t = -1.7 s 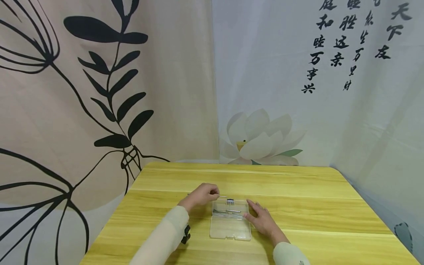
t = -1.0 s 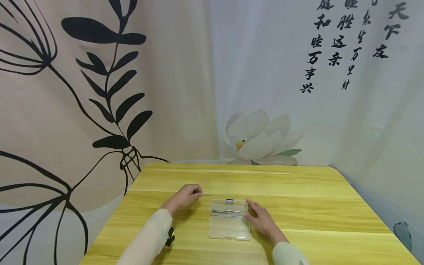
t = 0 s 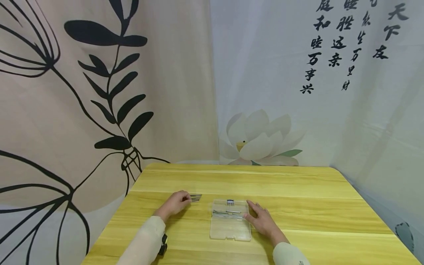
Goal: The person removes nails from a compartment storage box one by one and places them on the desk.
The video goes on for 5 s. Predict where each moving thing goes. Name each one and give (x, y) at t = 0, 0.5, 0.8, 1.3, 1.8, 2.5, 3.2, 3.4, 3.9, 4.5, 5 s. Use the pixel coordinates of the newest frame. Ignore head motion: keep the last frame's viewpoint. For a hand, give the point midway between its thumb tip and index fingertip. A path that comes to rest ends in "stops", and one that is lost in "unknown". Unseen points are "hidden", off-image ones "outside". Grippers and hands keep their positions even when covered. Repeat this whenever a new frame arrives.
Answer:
left hand: (187, 202) (187, 202) (187, 202) (187, 200) (188, 207) (184, 208) (184, 201) (185, 199) (189, 191) (201, 189) (214, 192)

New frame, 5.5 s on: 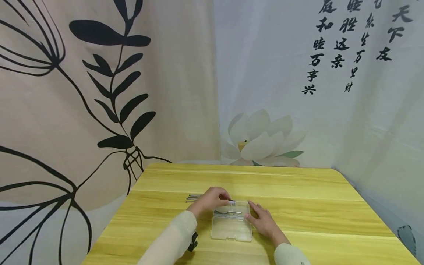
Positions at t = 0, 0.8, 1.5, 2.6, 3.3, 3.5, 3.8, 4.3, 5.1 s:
left hand: (225, 201) (231, 209) (230, 212) stops

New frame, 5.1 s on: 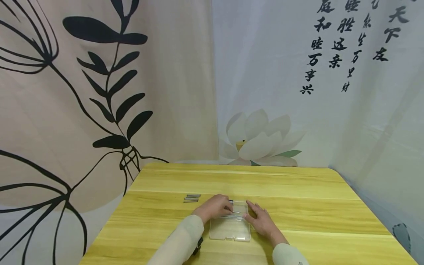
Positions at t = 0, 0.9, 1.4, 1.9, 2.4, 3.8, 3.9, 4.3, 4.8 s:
thin metal nail: (235, 212) hidden hidden hidden (220, 196) (190, 203) stops
left hand: (229, 214) (228, 213) (227, 214) (227, 212) (212, 197) (184, 202) stops

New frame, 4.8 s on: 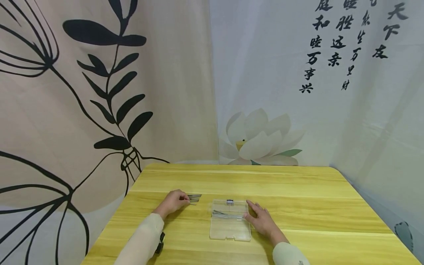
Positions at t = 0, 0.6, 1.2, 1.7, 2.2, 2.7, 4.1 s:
left hand: (186, 202) (189, 197) (203, 198) (211, 205) (213, 208) (214, 209) (220, 211)

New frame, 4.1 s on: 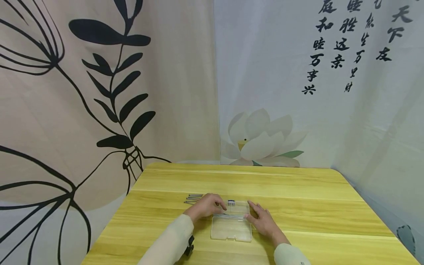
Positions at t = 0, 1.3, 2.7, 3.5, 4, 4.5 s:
thin metal nail: (223, 212) (226, 209) hidden (190, 206) stops
left hand: (221, 212) (223, 210) (193, 203) (188, 207) (189, 205) (190, 202)

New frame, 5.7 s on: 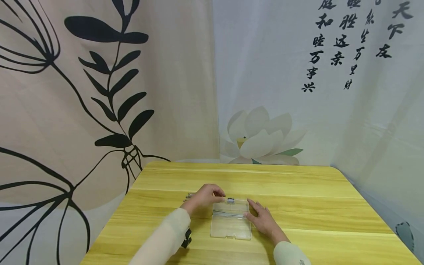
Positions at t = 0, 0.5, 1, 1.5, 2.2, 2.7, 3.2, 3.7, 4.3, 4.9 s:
left hand: (221, 198) (229, 203) (230, 205) (230, 210) stops

